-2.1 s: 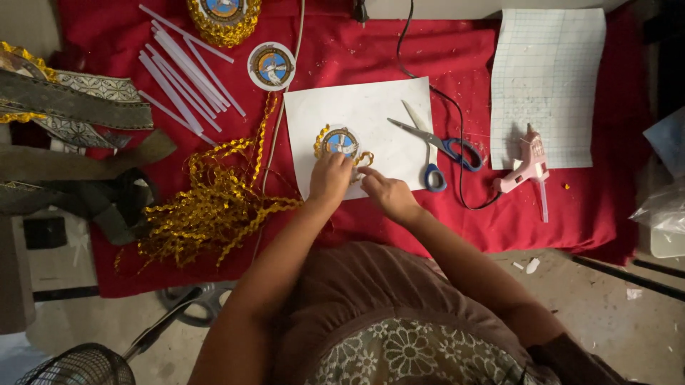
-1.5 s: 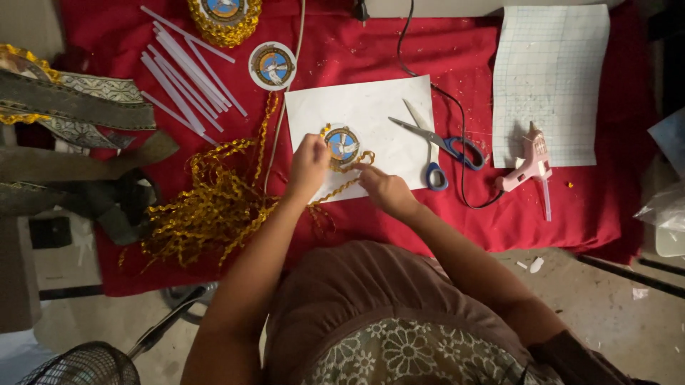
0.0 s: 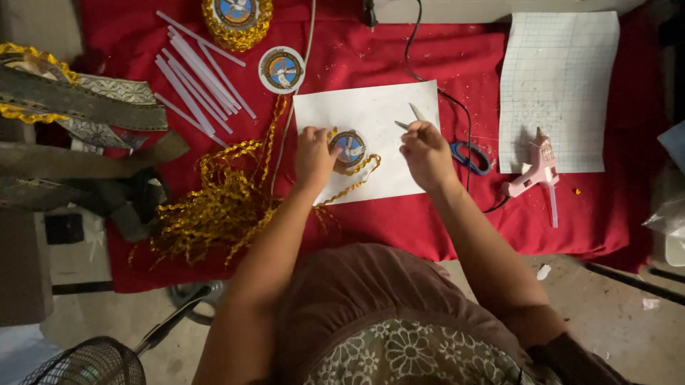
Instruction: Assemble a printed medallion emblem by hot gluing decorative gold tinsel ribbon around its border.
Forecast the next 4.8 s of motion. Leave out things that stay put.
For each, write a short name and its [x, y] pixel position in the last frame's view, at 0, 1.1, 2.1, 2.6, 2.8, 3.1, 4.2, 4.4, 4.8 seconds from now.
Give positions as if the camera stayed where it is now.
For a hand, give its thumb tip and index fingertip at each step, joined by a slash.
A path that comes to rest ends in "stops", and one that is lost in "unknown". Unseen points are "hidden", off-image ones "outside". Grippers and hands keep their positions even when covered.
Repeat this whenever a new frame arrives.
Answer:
round printed medallion emblem: [347, 149] [300, 102] [300, 152] [297, 151] [297, 152] [326, 155] [349, 141] [347, 138] [348, 150]
gold tinsel ribbon: [367, 163] [289, 148] [292, 176] [289, 174] [290, 175] [334, 173] [344, 167] [345, 165] [334, 183]
left hand: [341, 149]/[325, 131] [281, 106]/[275, 99] [308, 140]/[322, 138] [308, 140]/[321, 139] [308, 140]/[321, 139] [312, 137]/[323, 137] [337, 146]/[324, 118] [333, 143]/[323, 140] [330, 143]/[326, 141]
right hand: [408, 138]/[411, 130] [388, 155]/[384, 146] [353, 181]/[342, 156] [371, 141]/[367, 113] [363, 166]/[352, 140] [389, 138]/[396, 116] [426, 174]/[420, 184] [416, 171]/[412, 184] [362, 170]/[361, 168]

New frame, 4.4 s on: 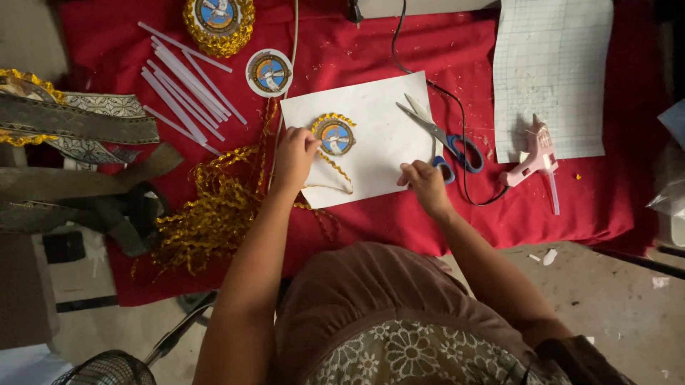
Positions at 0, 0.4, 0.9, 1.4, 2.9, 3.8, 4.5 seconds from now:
gold tinsel ribbon: [333, 165] [323, 184] [333, 169] [332, 169] [332, 169] [335, 168] [336, 166]
left hand: [321, 143]/[310, 140] [317, 143]/[313, 141] [320, 142]/[314, 140] [282, 139]/[288, 158] [312, 152]/[311, 150] [317, 150]/[316, 138] [316, 148]/[313, 147]
right hand: [406, 165]/[403, 178] [350, 169]/[349, 167] [355, 167]/[358, 164] [354, 170]/[356, 167] [347, 149]/[349, 144] [328, 147]/[326, 142] [331, 152]/[326, 146]

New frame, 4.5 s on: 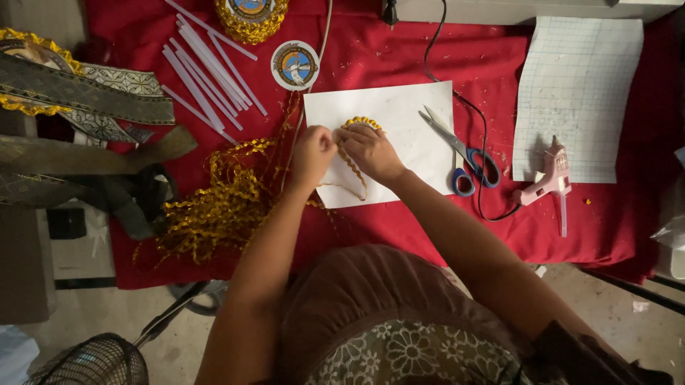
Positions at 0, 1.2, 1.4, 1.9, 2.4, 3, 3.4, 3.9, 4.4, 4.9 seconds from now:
gold tinsel ribbon: [351, 165] [362, 165] [354, 151] [353, 157] [355, 153] [344, 152] stops
pink hot glue gun: [553, 174] [567, 172] [574, 169] [565, 138] [580, 135] [414, 151] [403, 150] [397, 149] stops
left hand: [332, 145]/[330, 144] [358, 161]/[352, 165] [377, 177]/[367, 162] [365, 174]/[356, 163] [361, 169]/[368, 156] [346, 146]/[348, 142] [342, 146]/[346, 141] stops
right hand: [349, 150]/[344, 144] [543, 178]/[546, 191] [551, 171]/[549, 186] [546, 154]/[565, 151] [551, 151]/[559, 139] [410, 165]/[405, 169] [396, 163]/[399, 164] [390, 161]/[395, 162] stops

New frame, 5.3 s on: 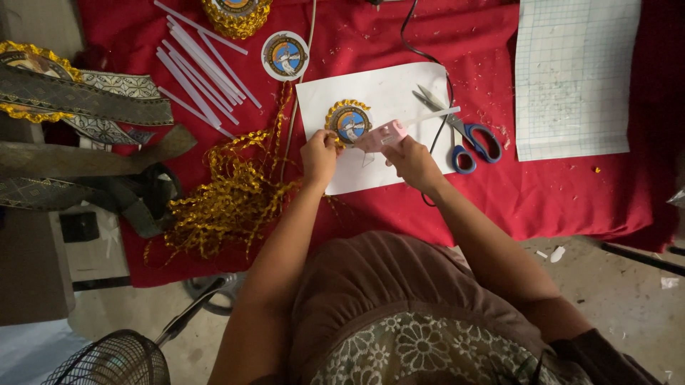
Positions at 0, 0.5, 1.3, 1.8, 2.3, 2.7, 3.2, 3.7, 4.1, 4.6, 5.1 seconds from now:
gold tinsel ribbon: [336, 142] [336, 143] [336, 141] [337, 141] [337, 143] [337, 143] [336, 143] [335, 146] [338, 148] [351, 149] [351, 151]
pink hot glue gun: [382, 137] [386, 136] [393, 134] [398, 131] [401, 127] [398, 127] [431, 117] [552, 137] stops
left hand: [333, 137]/[335, 134] [333, 137]/[335, 135] [333, 136]/[336, 134] [332, 137]/[336, 135] [331, 137]/[336, 135] [331, 136]/[336, 135] [331, 139]/[334, 136] [340, 145]/[336, 145] [343, 146]/[337, 145] [336, 157]/[340, 144] [337, 162]/[339, 150]
right hand: [384, 147]/[394, 154] [389, 147]/[396, 154] [396, 143]/[403, 153] [401, 141]/[405, 148] [404, 136]/[408, 147] [400, 140]/[409, 138] [426, 132]/[426, 134] [547, 147]/[536, 149] [468, 147]/[470, 137] [364, 158]/[364, 163] [363, 156]/[365, 156]

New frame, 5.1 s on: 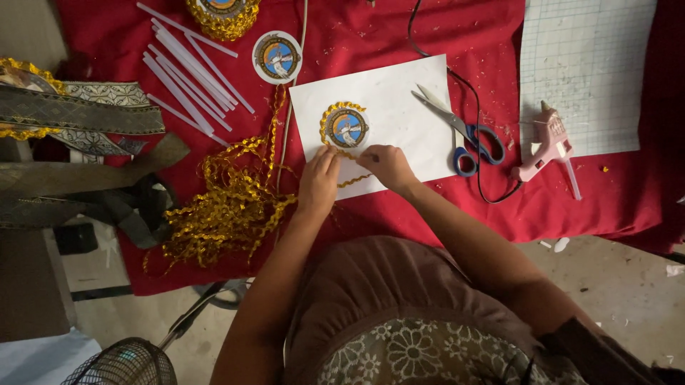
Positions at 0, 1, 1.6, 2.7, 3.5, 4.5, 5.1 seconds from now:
gold tinsel ribbon: [347, 155] [350, 151] [349, 150] [351, 149] [355, 149] [359, 146] [363, 147]
left hand: [333, 166]/[335, 154] [338, 166]/[339, 151] [339, 165]/[339, 151] [343, 165]/[346, 150] [346, 161]/[352, 146] [349, 161]/[352, 146] [350, 158]/[357, 141]
right hand: [359, 161]/[362, 160] [361, 150]/[368, 149] [356, 147]/[365, 147] [360, 146]/[365, 145] [364, 143]/[374, 140] stops

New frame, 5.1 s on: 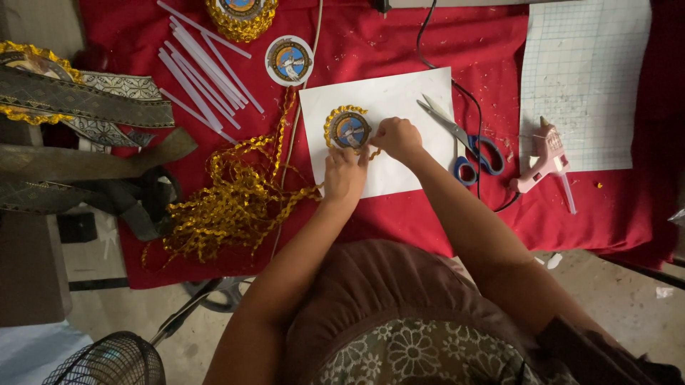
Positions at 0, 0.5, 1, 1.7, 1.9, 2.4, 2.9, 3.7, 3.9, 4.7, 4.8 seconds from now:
left hand: [356, 161]/[363, 144] [358, 159]/[364, 144] [357, 161]/[363, 145] [361, 161]/[366, 145] [360, 162]/[367, 144] [359, 162]/[367, 143] [361, 162]/[367, 146] [347, 181]/[355, 163] [351, 187]/[354, 172] [361, 187]/[364, 176] [352, 181]/[351, 169]
right hand: [371, 142]/[381, 139] [375, 137]/[377, 133] [371, 136]/[378, 130] [377, 135]/[378, 126] [377, 132]/[377, 125] [374, 131]/[377, 123] [395, 115]/[393, 110] [384, 145]/[375, 141] [382, 141]/[377, 138] [374, 160]/[366, 149] [371, 159]/[364, 150]

